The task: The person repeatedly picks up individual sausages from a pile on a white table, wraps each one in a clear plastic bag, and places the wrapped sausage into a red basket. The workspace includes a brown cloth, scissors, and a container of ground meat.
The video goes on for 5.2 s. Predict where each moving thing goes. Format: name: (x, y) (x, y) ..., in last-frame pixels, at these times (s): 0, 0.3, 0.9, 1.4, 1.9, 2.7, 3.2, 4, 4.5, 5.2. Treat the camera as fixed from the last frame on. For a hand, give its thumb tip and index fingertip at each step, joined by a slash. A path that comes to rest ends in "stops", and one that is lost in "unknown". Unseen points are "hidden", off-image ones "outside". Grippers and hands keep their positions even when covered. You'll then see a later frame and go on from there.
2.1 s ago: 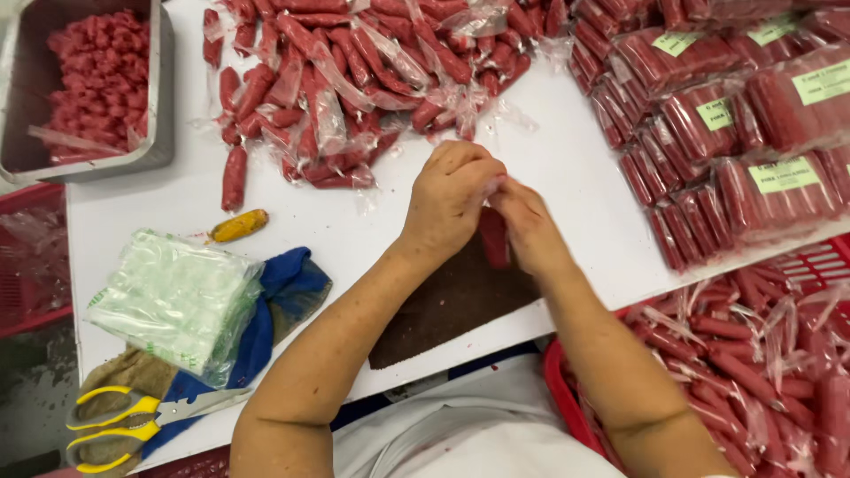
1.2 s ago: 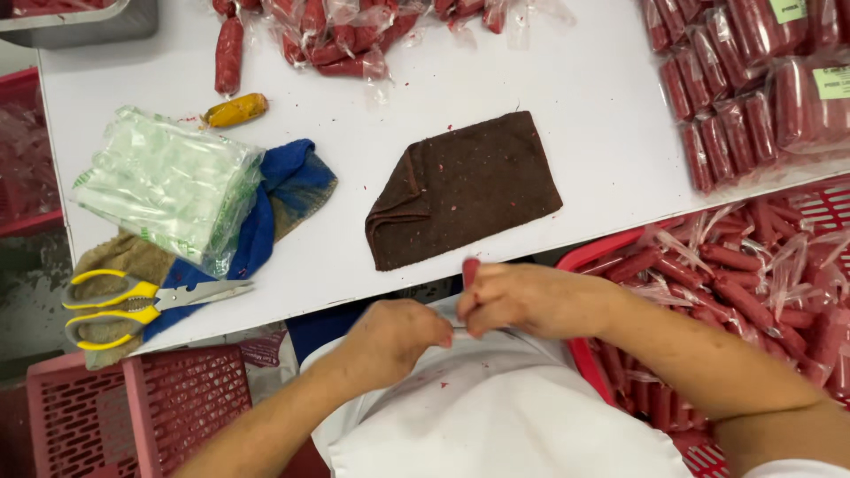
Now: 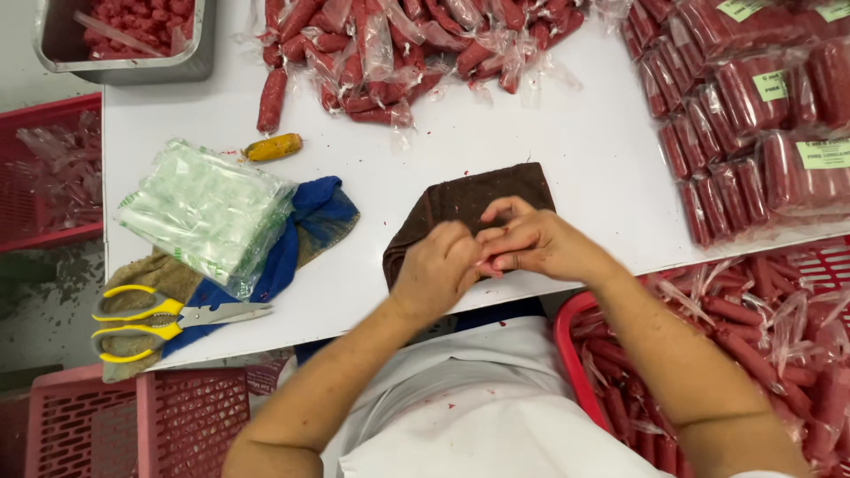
red sausage in clear plastic: (483, 263) (480, 248) (639, 303) hidden hidden hidden hidden hidden hidden hidden
red sausage in clear plastic: hidden hidden hidden (470, 164) (407, 293) (452, 320) (455, 275) (479, 256) (627, 282) hidden
left hand: (491, 260)/(474, 255) (481, 255)/(456, 209) (452, 51)/(446, 73) (464, 64)/(489, 57) (368, 306)/(412, 307) (470, 314)/(478, 328) (460, 258)/(457, 271) (482, 251)/(488, 243) (424, 74)/(433, 58) (474, 132)/(481, 140)
right hand: (490, 265)/(479, 256) (465, 251)/(484, 232) (608, 297)/(585, 280) (504, 101)/(483, 93) (484, 272)/(484, 273) (487, 303)/(487, 302) (468, 278)/(467, 285) (473, 251)/(496, 230) (606, 273)/(607, 298) (487, 186)/(462, 209)

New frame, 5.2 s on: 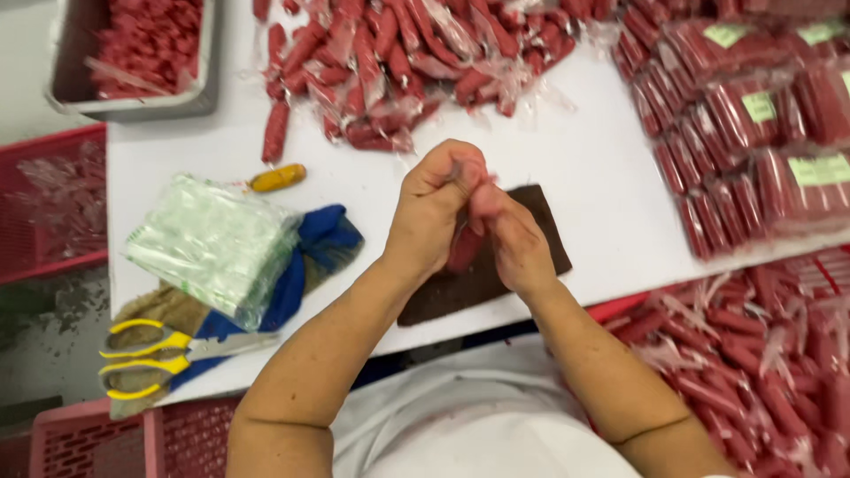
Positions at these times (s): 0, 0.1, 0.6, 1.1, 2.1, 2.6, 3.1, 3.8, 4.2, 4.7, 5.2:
red sausage in clear plastic: (465, 244) (480, 244) (457, 301) (462, 342) (468, 273) (483, 303) hidden hidden hidden hidden hidden
red sausage in clear plastic: hidden hidden hidden hidden hidden hidden hidden (465, 247) (477, 277) (483, 296) (459, 304)
left hand: (477, 166)/(484, 173) (486, 198)/(493, 214) (450, 363)/(456, 375) (468, 319)/(479, 319) (492, 295)/(468, 267) (478, 294)/(490, 294) (456, 49)/(455, 53) (484, 233)/(494, 193) (492, 259)/(484, 303) (457, 362)/(464, 371) (495, 316)/(504, 339)
right hand: (490, 214)/(467, 236) (499, 256)/(480, 268) (447, 360)/(439, 352) (489, 324)/(488, 328) (469, 268)/(465, 255) (476, 301)/(453, 300) (680, 335)/(674, 302) (460, 242)/(443, 249) (497, 280)/(502, 305) (477, 347)/(465, 347) (497, 295)/(497, 296)

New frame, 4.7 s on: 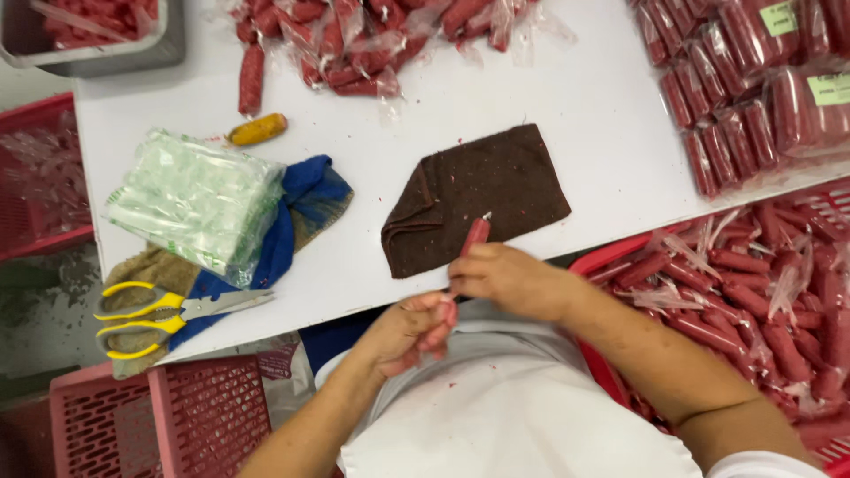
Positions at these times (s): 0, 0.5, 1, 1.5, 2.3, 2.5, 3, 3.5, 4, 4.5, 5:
red sausage in clear plastic: (474, 240) (449, 248) (469, 224) (483, 205) hidden hidden hidden hidden hidden hidden hidden
red sausage in clear plastic: hidden hidden hidden hidden outside (480, 70) (478, 176) (475, 211) (431, 266) (352, 219) (244, 197)
left hand: (450, 308)/(457, 316) (487, 260)/(495, 282) (481, 250)/(465, 205) (475, 200)/(480, 192) outside (454, 114)/(444, 98) (491, 134)/(503, 125) (487, 224)/(454, 234) (441, 279)/(417, 284) (334, 246)/(342, 216) (225, 191)/(233, 180)
right hand: (469, 292)/(458, 293) (486, 236)/(487, 237) (474, 231)/(465, 240) (467, 209)/(491, 187) (592, 256)/(575, 231) (504, 101)/(473, 90) (489, 140)/(473, 142) (519, 204)/(485, 164) (486, 245)/(466, 229) (405, 187)/(366, 116) (188, 122)/(170, 138)

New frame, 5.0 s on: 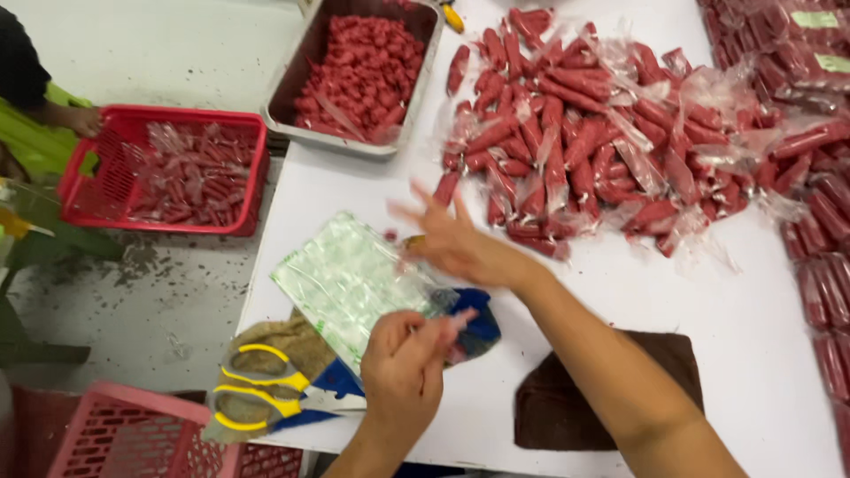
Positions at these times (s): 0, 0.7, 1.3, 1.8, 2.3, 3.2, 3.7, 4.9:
red sausage in clear plastic: (452, 343) (616, 435) outside (617, 398) (632, 433) (648, 446) hidden hidden
left hand: (437, 331)/(446, 323) (635, 439)/(633, 452) outside (614, 442)/(623, 444) (653, 464)/(638, 418) (690, 376)/(677, 379) (592, 164)/(583, 153) outside
right hand: (430, 261)/(397, 260) (632, 433)/(611, 438) outside (649, 447)/(637, 443) (633, 436)/(626, 434) (637, 409)/(621, 416) outside (622, 440)/(608, 438)

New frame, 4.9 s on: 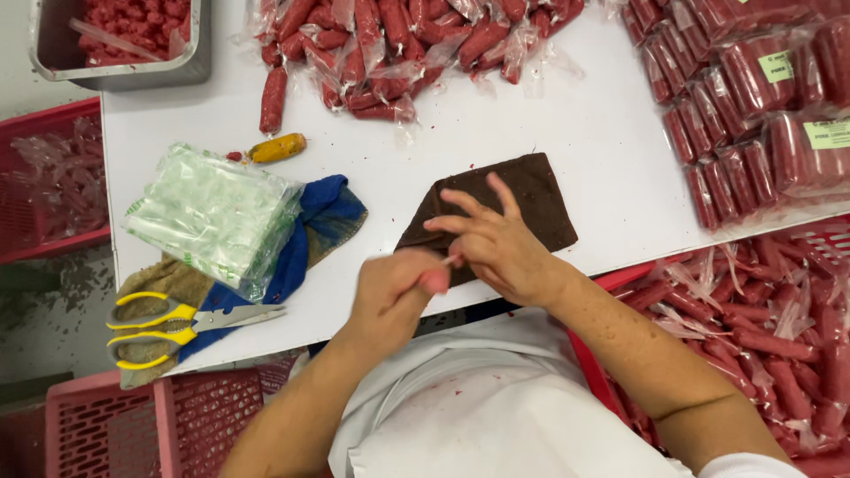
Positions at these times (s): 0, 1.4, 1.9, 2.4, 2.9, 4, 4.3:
red sausage in clear plastic: (436, 276) (455, 221) (476, 253) (484, 235) (569, 308) hidden hidden
red sausage in clear plastic: hidden hidden hidden hidden hidden (464, 228) (477, 242)
left hand: (445, 278)/(452, 283) (456, 246)/(463, 262) (494, 263)/(468, 246) (469, 228)/(479, 224) (393, 157)/(412, 153) (488, 166)/(502, 183) (448, 154)/(456, 133)
right hand: (460, 255)/(456, 260) (470, 246)/(466, 255) (480, 256)/(468, 254) (470, 242)/(496, 223) (538, 315)/(527, 315) (466, 198)/(452, 205) (510, 197)/(523, 203)

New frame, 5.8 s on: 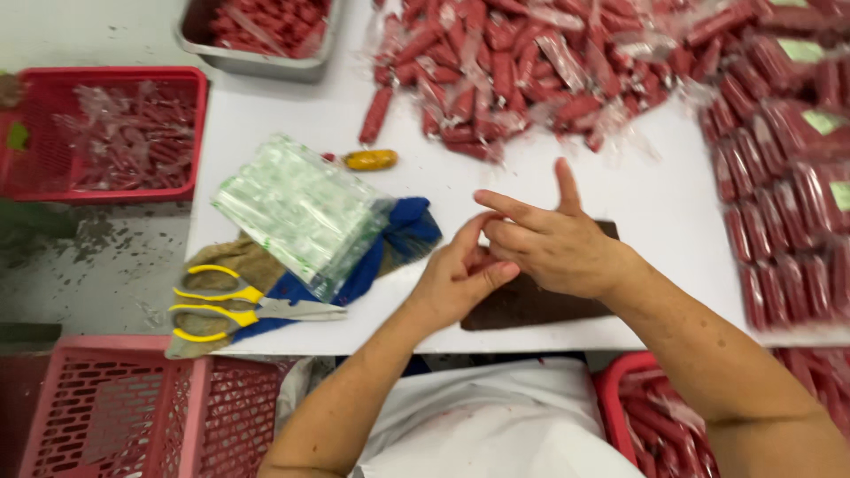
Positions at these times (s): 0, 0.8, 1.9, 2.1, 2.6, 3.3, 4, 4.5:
red sausage in clear plastic: (486, 260) (376, 205) (542, 293) (534, 303) (534, 276) (573, 265) (575, 269) (590, 267)
small yellow-handled tool: (371, 159) (371, 159) (371, 159) (371, 159) (371, 159) (369, 151) (553, 280) (537, 228)
left hand: (516, 273)/(500, 213) (367, 213)/(376, 197) (513, 346)/(519, 361) (505, 372)/(509, 378) (559, 308)/(563, 321) (355, 167)/(352, 148) (537, 293)/(526, 286) (527, 271)/(520, 199)
right hand: (498, 245)/(498, 237) (388, 196)/(363, 207) (514, 344)/(518, 343) (551, 356)/(536, 358) (568, 294)/(563, 294) (602, 259)/(602, 250) (599, 260)/(600, 252) (606, 263)/(603, 259)

